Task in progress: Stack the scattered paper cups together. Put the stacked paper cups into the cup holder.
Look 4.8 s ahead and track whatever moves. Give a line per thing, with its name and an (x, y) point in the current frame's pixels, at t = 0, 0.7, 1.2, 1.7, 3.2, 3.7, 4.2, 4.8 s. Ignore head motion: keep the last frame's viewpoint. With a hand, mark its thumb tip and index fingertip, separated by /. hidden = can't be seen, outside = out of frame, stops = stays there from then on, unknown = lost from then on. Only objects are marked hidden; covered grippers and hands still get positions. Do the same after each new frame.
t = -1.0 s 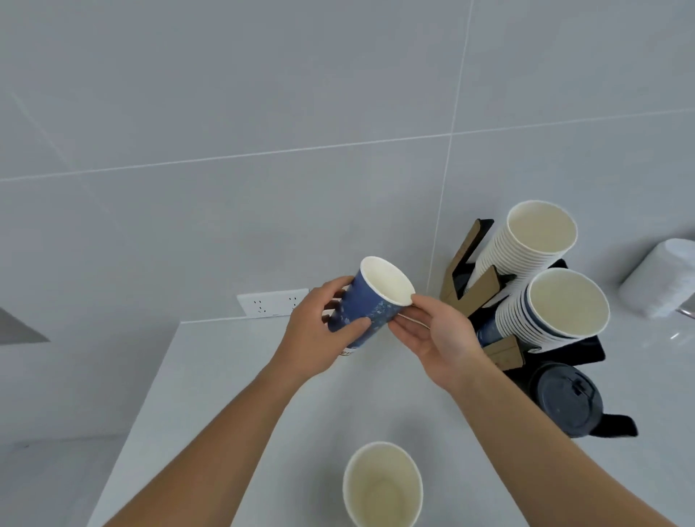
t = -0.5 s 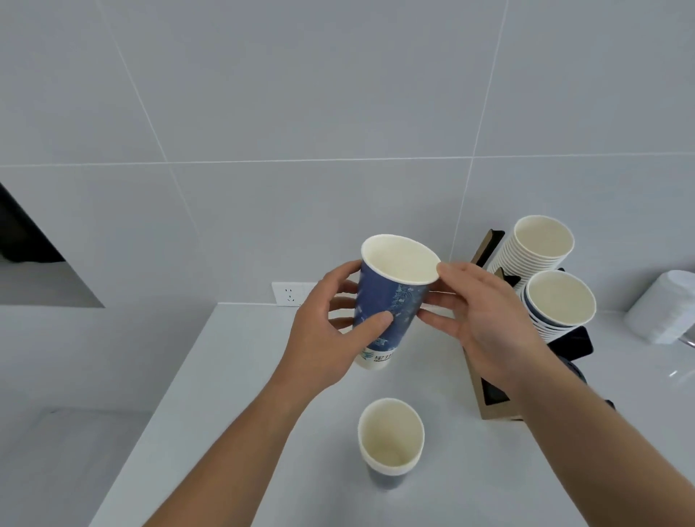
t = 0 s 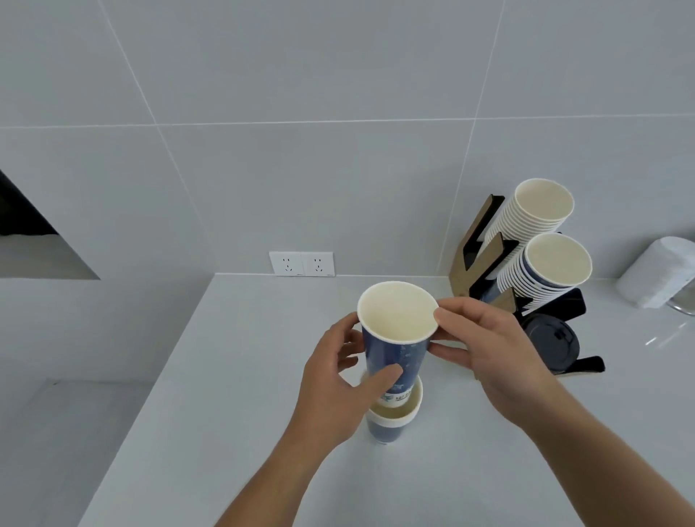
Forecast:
blue paper cup: (396, 339) (390, 388) (388, 390) (394, 384) outside (641, 186) (568, 250) (573, 253)
short stack of blue paper cups: (392, 416) (392, 416) (388, 423) (391, 416) (627, 164) (585, 234) (538, 284) (542, 288)
left hand: (401, 368)/(371, 319) (376, 397)/(367, 369) (361, 390)/(370, 376) (364, 387)/(378, 385) (654, 91)/(635, 99) (608, 180)/(610, 184) (553, 248)/(567, 235) (555, 256)/(573, 245)
right hand: (436, 311)/(421, 309) (419, 384)/(407, 369) (415, 389)/(402, 370) (421, 380)/(406, 363) outside (689, 182)/(683, 176) (593, 249)/(583, 239) (596, 255)/(586, 242)

